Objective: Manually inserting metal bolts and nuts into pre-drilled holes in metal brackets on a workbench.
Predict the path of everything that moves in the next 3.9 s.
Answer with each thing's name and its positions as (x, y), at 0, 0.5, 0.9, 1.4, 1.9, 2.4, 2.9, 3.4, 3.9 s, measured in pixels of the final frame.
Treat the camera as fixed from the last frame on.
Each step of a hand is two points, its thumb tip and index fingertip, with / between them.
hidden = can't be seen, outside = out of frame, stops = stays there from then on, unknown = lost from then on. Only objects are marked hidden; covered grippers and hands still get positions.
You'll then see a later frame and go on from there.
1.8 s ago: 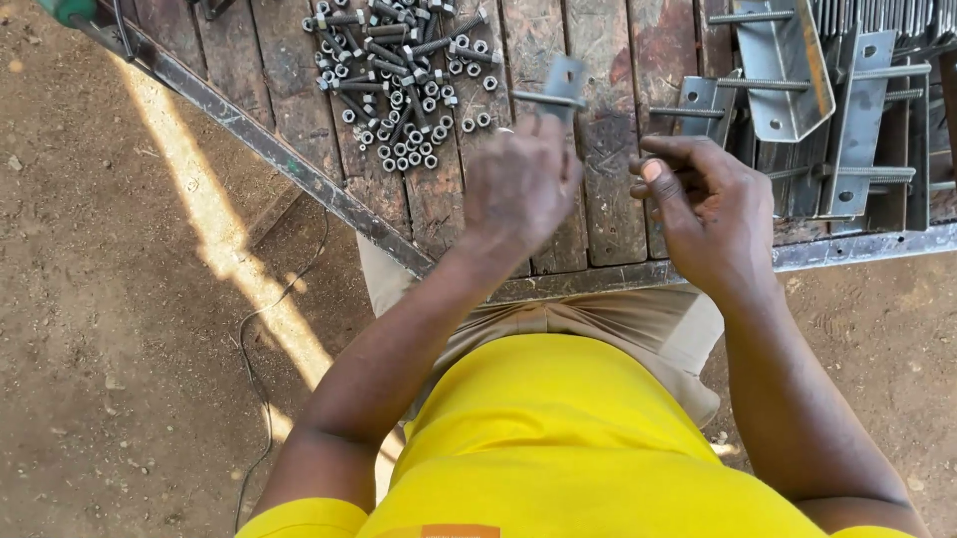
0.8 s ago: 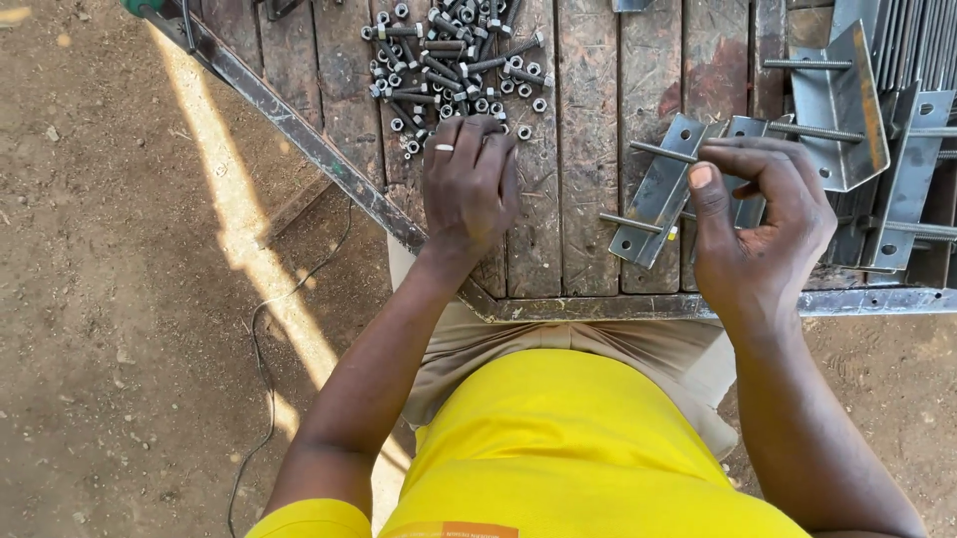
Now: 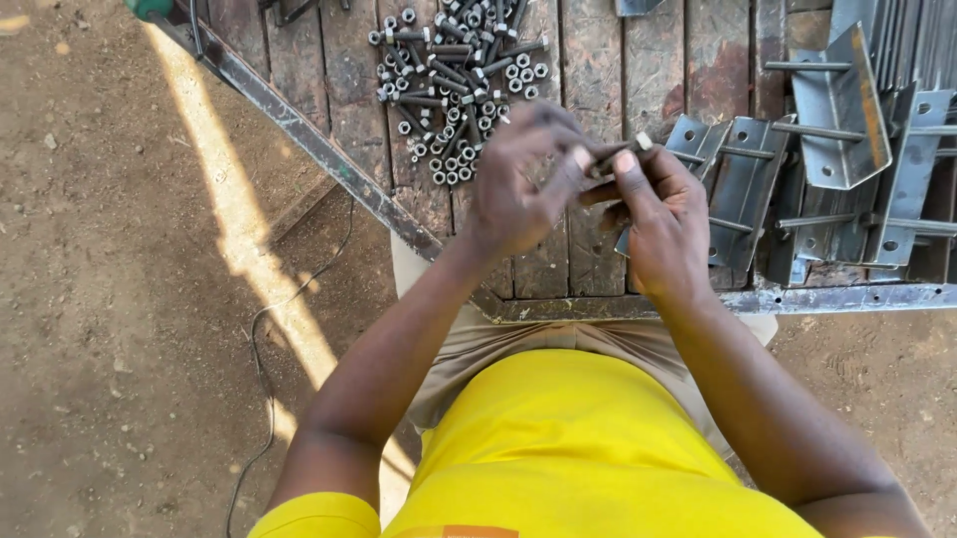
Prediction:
steel angle bracket with bolts: (680, 172) (680, 172) (680, 172) (680, 172) (680, 172) (680, 172) (708, 149) (624, 186) (613, 197)
hex bolt: (618, 154) (661, 137) (614, 149) (555, 208) (614, 191) (676, 200) (857, 143) (746, 110) (685, 137)
hex bolt: hidden (569, 36) (550, 125) (526, 156) (560, 175) (640, 210) (806, 132) (684, 126) (654, 131)
left hand: (596, 152)/(601, 144) (564, 47)/(565, 55) (543, 98)/(603, 105) (522, 139)/(543, 149) (536, 163)/(551, 154) (641, 178)/(637, 185) (676, 157)/(676, 148) (593, 152)/(591, 130) (593, 163)/(607, 142)
right hand: (628, 152)/(608, 155) (654, 158)/(635, 149) (613, 173)/(628, 199) (560, 226)/(575, 238) (616, 202)/(618, 198) (664, 221)/(664, 204) (828, 155)/(860, 159) (729, 136)/(741, 140) (653, 153)/(691, 152)

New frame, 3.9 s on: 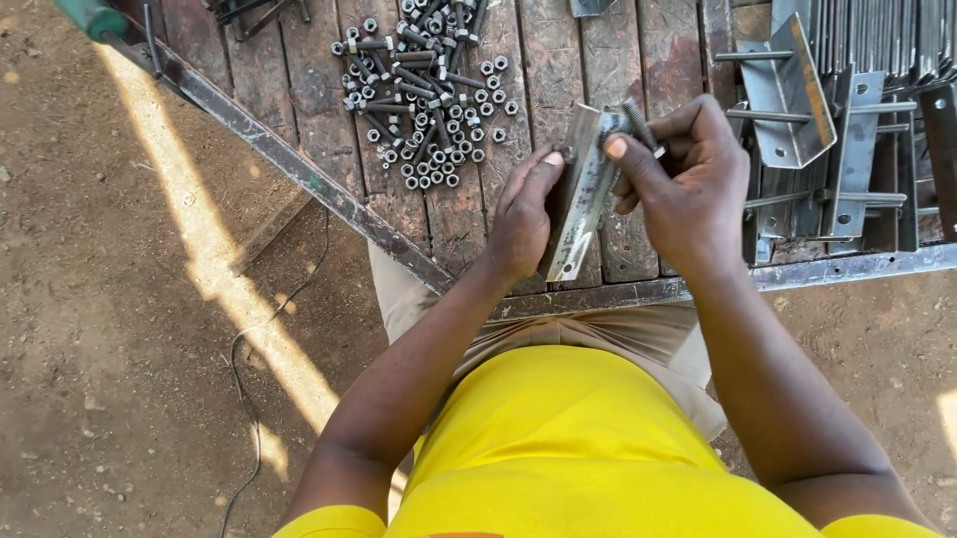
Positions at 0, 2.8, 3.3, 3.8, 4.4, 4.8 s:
steel angle bracket with bolts: (703, 171) (703, 171) (703, 171) (703, 171) (703, 171) (675, 195)
left hand: (559, 160)/(571, 140) (524, 173)/(549, 192) (539, 181)/(561, 202) (557, 199)/(568, 199) (492, 159)/(493, 111) (453, 90)/(456, 59)
right hand: (614, 146)/(649, 143) (848, 25)/(865, 43) unknown

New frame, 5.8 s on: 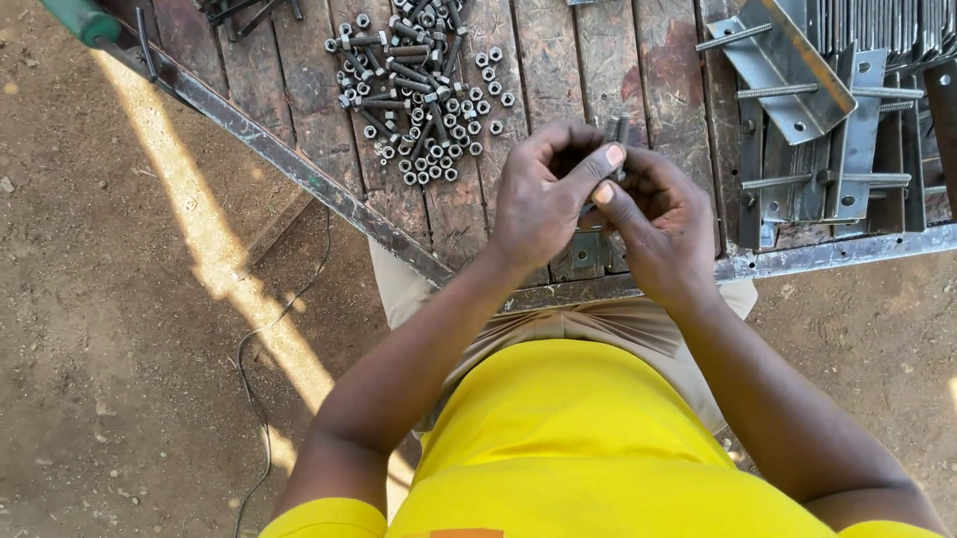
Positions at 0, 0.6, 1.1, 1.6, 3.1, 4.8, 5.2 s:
steel angle bracket with bolts: (588, 217) (586, 178) (575, 183) (584, 215) (585, 191) hidden hidden
hex bolt: (610, 138) (665, 173) (650, 166) (655, 168) (610, 121) hidden hidden
hex bolt: (624, 138) (687, 169) (689, 162) (722, 118) (610, 268) hidden hidden
left hand: (613, 149)/(613, 146) (620, 168)/(600, 163) (558, 160)/(569, 139) (566, 189)/(577, 154) (548, 161)/(555, 137) (517, 164)/(541, 151) (519, 185)/(531, 171)
right hand: (608, 189)/(612, 155) (669, 195)/(667, 193) (675, 184)/(678, 177) (689, 152)/(715, 156) (607, 281)/(620, 269) unknown

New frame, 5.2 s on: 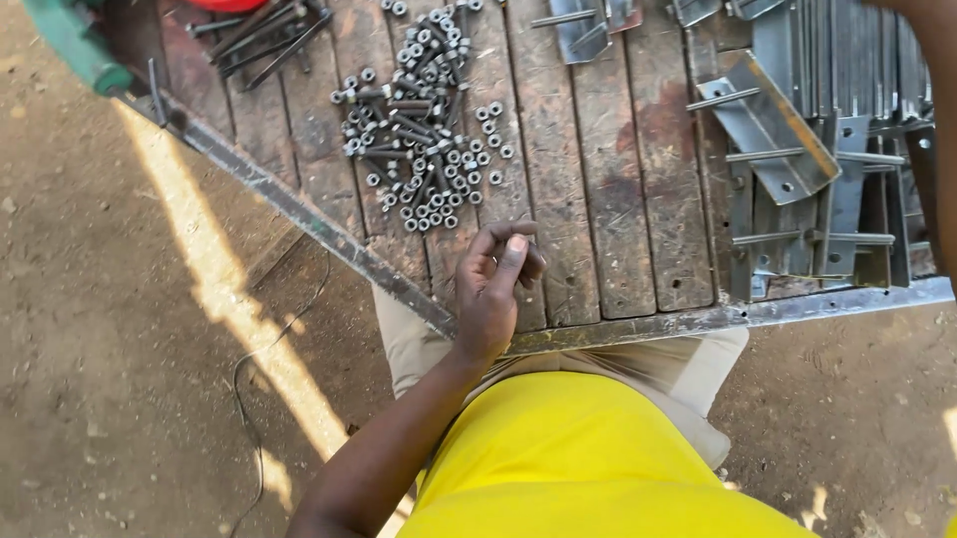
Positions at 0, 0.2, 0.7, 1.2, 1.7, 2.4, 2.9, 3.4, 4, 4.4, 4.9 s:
hex bolt: hidden hidden hidden (469, 58) (551, 120) (512, 266) (563, 207) (566, 219) (573, 286) (574, 249) (576, 286)
hex bolt: hidden hidden hidden hidden hidden (471, 174) (490, 205) (505, 216) (503, 216) (526, 234) (559, 239)
left hand: (515, 239)/(527, 224) (480, 214)/(486, 201) (436, 111)/(438, 121) (470, 99)/(442, 102) (468, 118)/(478, 127) (473, 170)/(486, 174) (490, 203)/(509, 212) (498, 212)/(509, 231) (495, 214)/(577, 172) (522, 242)/(585, 215) (552, 255)/(564, 256)
right hand: outside/(855, 26) (670, 56)/(695, 52) (469, 69)/(482, 72) (466, 77)/(488, 85) (551, 133)/(552, 140) (545, 262)/(549, 261) (570, 246)/(572, 252) (583, 232)/(593, 232) (587, 270)/(599, 285) (590, 268)/(602, 275) (595, 285)/(594, 300)

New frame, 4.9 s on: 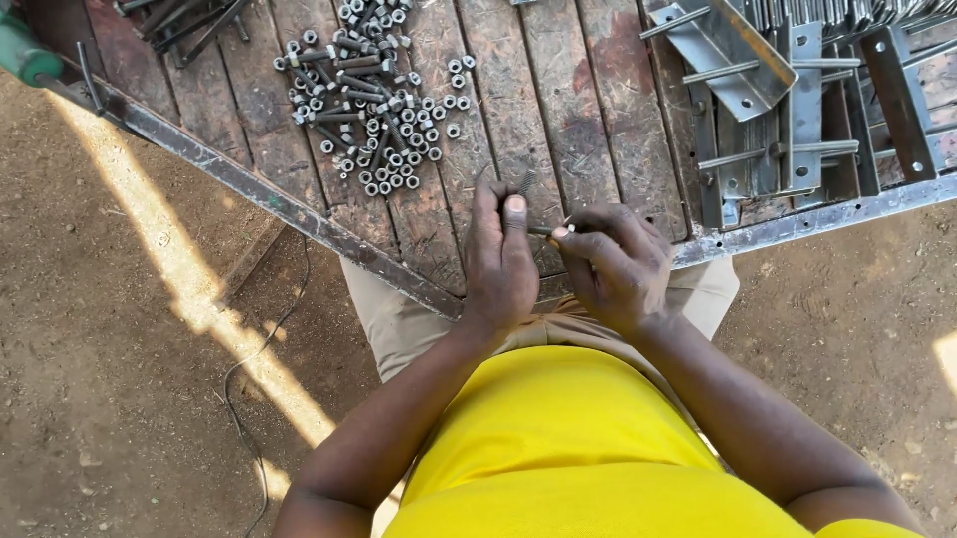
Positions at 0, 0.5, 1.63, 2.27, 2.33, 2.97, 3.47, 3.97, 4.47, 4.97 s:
rust-edged steel angle bracket: (724, 54) (724, 54) hidden (608, 91) (601, 110) (561, 177) (541, 184) (504, 162) (506, 171) (536, 147)
hex bolt: (544, 232) (612, 184) (733, 151) (730, 90) (710, 88) (585, 135) (539, 125) (473, 101) (480, 115) (511, 78)
hex bolt: (522, 187) (448, 75) (773, 132) (792, 106) (781, 100) (623, 138) (596, 163) (546, 230) (532, 250) (557, 223)
left hand: (516, 204)/(530, 205) (440, 97)/(436, 92) unknown
right hand: (563, 228)/(563, 244) (631, 195)/(641, 190) (754, 151)/(745, 147) (750, 106)/(764, 110) (737, 102)/(751, 105) (585, 163)/(613, 153) (575, 170)/(598, 156) (565, 230)/(570, 219) (528, 265)/(551, 226) (555, 210)/(556, 218)

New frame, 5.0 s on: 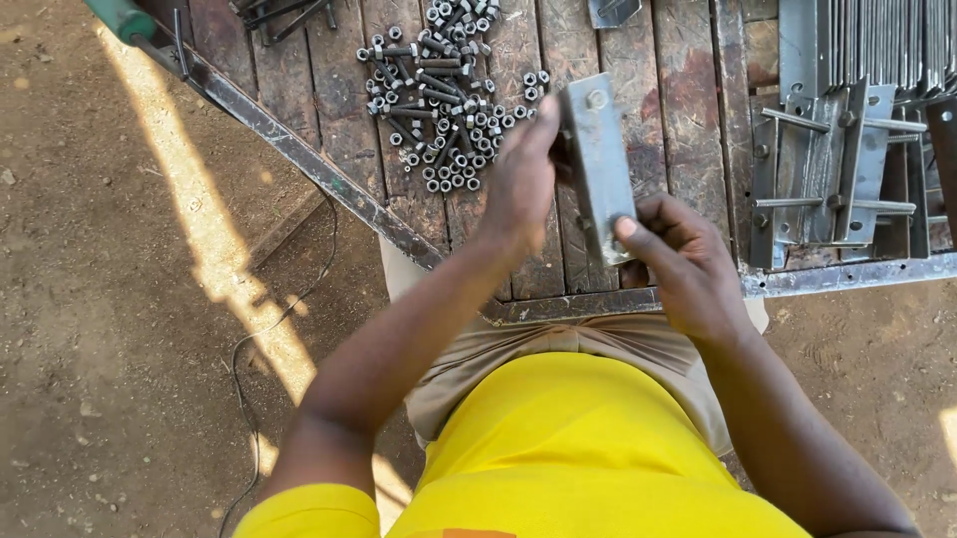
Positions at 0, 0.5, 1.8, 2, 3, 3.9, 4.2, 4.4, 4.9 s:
rust-edged steel angle bracket: (601, 167) (663, 170) (676, 154) (673, 158) outside outside outside stops
hex bolt: (597, 100) (664, 102) (674, 86) (668, 92) hidden hidden hidden hidden hidden
hex bolt: (618, 244) (670, 243) (679, 228) (678, 233) hidden hidden hidden hidden hidden
hex bolt: hidden hidden hidden hidden hidden (483, 88) (483, 88) (494, 99) (519, 99)
left hand: (538, 94)/(565, 119) outside unknown
right hand: (619, 232)/(617, 239) (680, 221)/(681, 235) (689, 208)/(691, 226) (686, 209)/(688, 226) (562, 44)/(567, 60) (505, 39)/(524, 23) (503, 89)/(481, 74) (499, 109)/(497, 92) (524, 121)/(526, 110)

